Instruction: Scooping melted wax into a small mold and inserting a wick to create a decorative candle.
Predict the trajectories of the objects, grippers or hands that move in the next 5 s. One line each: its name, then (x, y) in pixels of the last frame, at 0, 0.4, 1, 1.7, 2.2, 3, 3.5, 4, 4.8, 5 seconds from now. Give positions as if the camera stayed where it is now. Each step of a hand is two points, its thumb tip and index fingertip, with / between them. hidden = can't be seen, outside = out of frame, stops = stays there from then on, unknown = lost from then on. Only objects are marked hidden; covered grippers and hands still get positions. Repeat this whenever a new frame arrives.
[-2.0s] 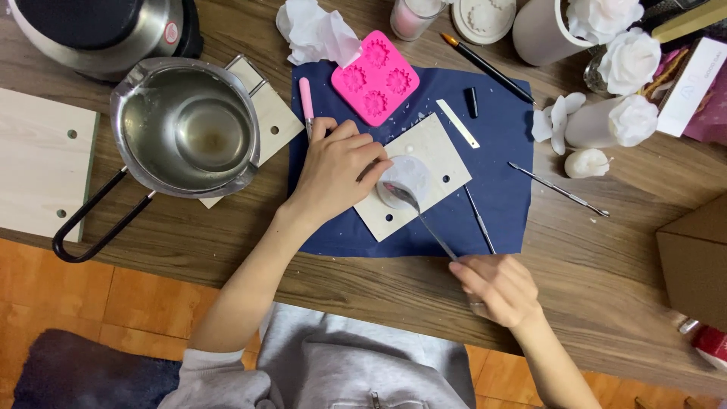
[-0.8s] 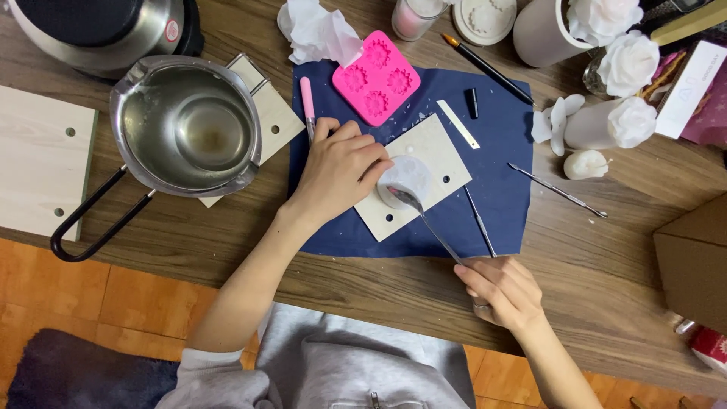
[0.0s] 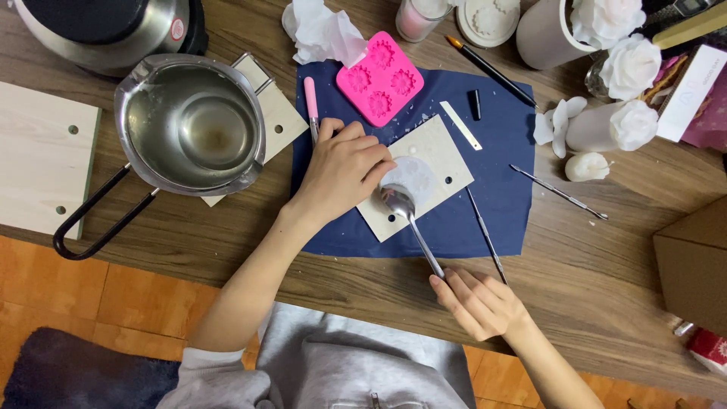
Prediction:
metal spoon: (423, 243) (423, 242) (447, 242) (444, 244) (437, 248) (439, 246) (440, 234) (500, 103) (265, 129) (256, 129)
right hand: (441, 282)/(435, 278) (444, 282)/(438, 276) (483, 289)/(469, 273) (483, 292)/(469, 275) (476, 290)/(459, 276) (481, 292)/(467, 278) (478, 278)/(461, 262) (586, 128)/(552, 114) (302, 123)/(280, 118) (293, 129)/(270, 114)

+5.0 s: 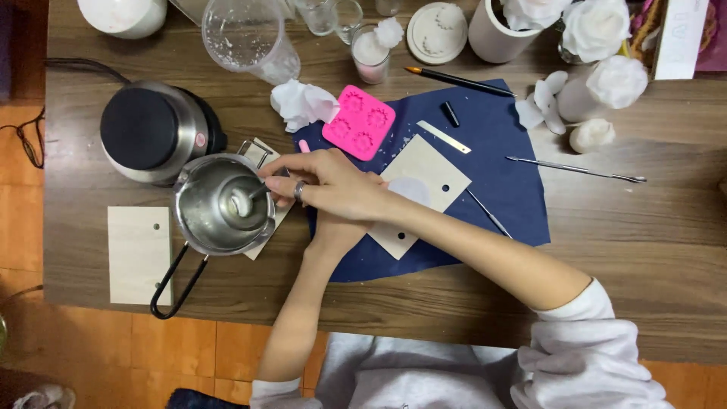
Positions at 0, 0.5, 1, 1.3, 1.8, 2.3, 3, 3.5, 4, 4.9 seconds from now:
thin metal sculpting tool: (500, 225) (497, 227) (503, 218) (552, 200) (502, 159) (445, 148) (480, 168) (480, 176) (477, 177) (464, 173)
left hand: (383, 183)/(376, 186) (384, 182)/(384, 183) (383, 179)/(385, 172) (383, 179)/(384, 175) (404, 205)/(412, 206) (381, 182)/(395, 194) (376, 174)/(393, 164) (378, 174)/(395, 169) (385, 188)/(395, 186) (380, 174)/(394, 167)
right hand: (272, 184)/(259, 177) (493, 238)/(505, 231) (507, 223)/(510, 219) (538, 194)/(538, 189) (505, 163)/(502, 157) (489, 146)/(510, 110) (446, 162)/(457, 167) (443, 170)/(455, 177) (443, 172)/(453, 178) (435, 169)/(438, 173)

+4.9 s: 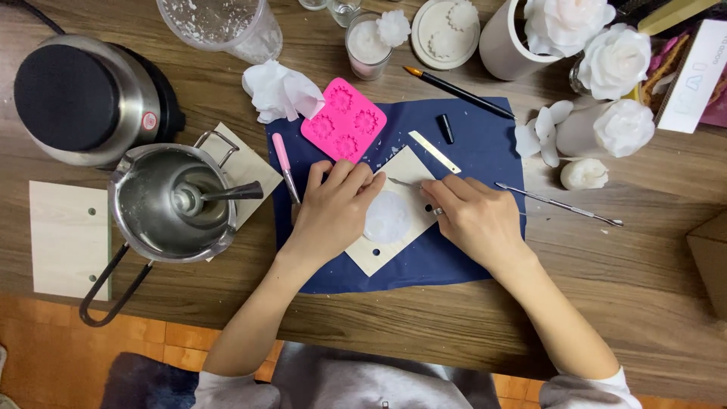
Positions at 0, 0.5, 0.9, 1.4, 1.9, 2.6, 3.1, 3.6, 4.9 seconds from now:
left hand: (369, 187)/(385, 180) (369, 191)/(381, 189) (368, 194)/(382, 192) (368, 194)/(379, 186) (367, 194)/(382, 188) (370, 194)/(378, 190) (370, 197)/(381, 190) (370, 201)/(380, 195) (388, 189)/(375, 195)
right hand: (430, 189)/(432, 194) (427, 189)/(425, 192) (431, 186)/(428, 188) (430, 182)/(429, 187) (427, 183)/(431, 193) (433, 187)/(435, 195) (428, 191)/(430, 200) (424, 193)/(430, 202) (419, 203)/(441, 178)

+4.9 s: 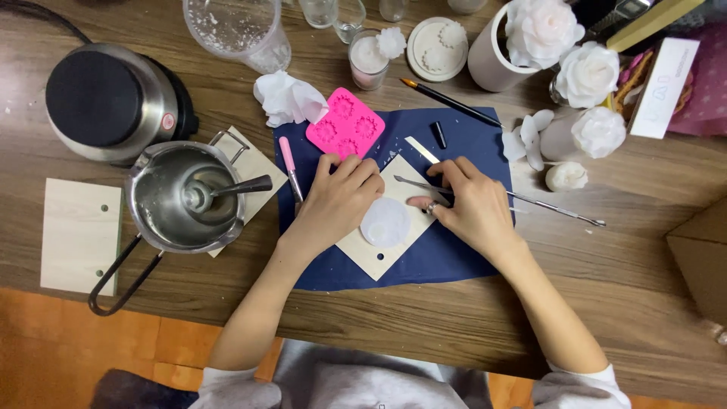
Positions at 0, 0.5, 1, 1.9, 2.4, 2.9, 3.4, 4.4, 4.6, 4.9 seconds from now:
thin metal sculpting tool: (461, 194) (451, 204) (471, 220) (467, 236) stops
left hand: (385, 186)/(373, 193) (190, 195)/(189, 205) (146, 212)/(152, 204) (360, 193)/(358, 176) (364, 171)/(352, 174) (373, 171)/(364, 172) (354, 178)/(363, 170) (355, 176)/(351, 178) (362, 178)/(358, 178) (369, 178)/(367, 172)
right hand: (413, 201)/(434, 178) (421, 218)/(440, 198) (457, 211)/(464, 209) (407, 153)/(405, 148) (407, 152)/(403, 146) (394, 163)/(390, 157) (386, 170)/(383, 159) (383, 166)/(381, 164) (384, 167)/(381, 166) (388, 170)/(388, 165)

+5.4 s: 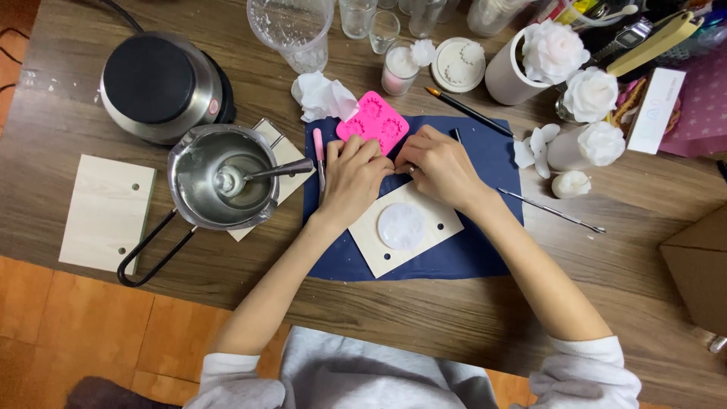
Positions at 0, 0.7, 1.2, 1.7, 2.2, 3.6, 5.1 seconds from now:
left hand: (393, 167)/(389, 170) (400, 165)/(392, 167) (247, 167)/(240, 170) (192, 186)/(191, 182) (231, 191)/(229, 204) (383, 168)/(376, 172) (184, 174)/(195, 170)
right hand: (403, 165)/(407, 168) (409, 159)/(412, 162) (261, 154)/(261, 157) (225, 165)/(223, 161) (284, 136)/(283, 134) (389, 170)/(398, 164) (213, 173)/(226, 139)

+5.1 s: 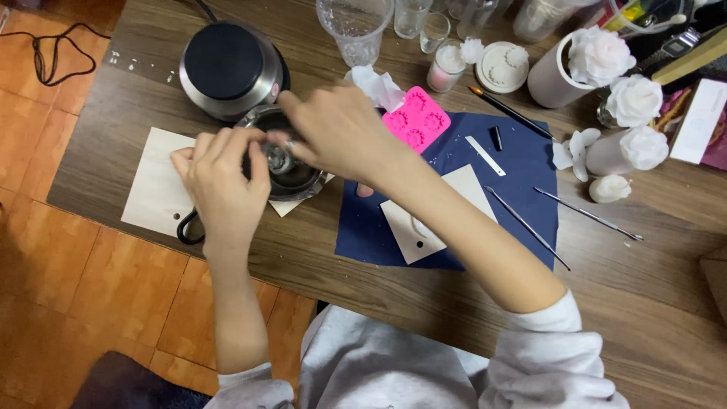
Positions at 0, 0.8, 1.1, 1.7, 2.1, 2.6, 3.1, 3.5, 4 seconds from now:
metal spoon: (298, 162) (306, 171) (316, 156) stops
round translucent white mold: (429, 220) (429, 220) (429, 220) (429, 220) (429, 220) (442, 217) (441, 216) (447, 207) (450, 201)
left hand: (253, 143)/(263, 140) (248, 150)/(249, 149) (242, 153)/(247, 153) (265, 166)/(278, 164) (449, 192)/(451, 190) (440, 169)/(440, 169) (443, 172)/(442, 171) (443, 173)/(441, 171) (442, 180)/(441, 177)
right hand: (280, 143)/(293, 115) (326, 195)/(317, 167) (348, 163)/(322, 155) (368, 139)/(362, 117) (470, 189)/(471, 191) (445, 251)/(440, 193) (443, 238)/(437, 194) (453, 226)/(449, 184) (458, 219)/(456, 178)

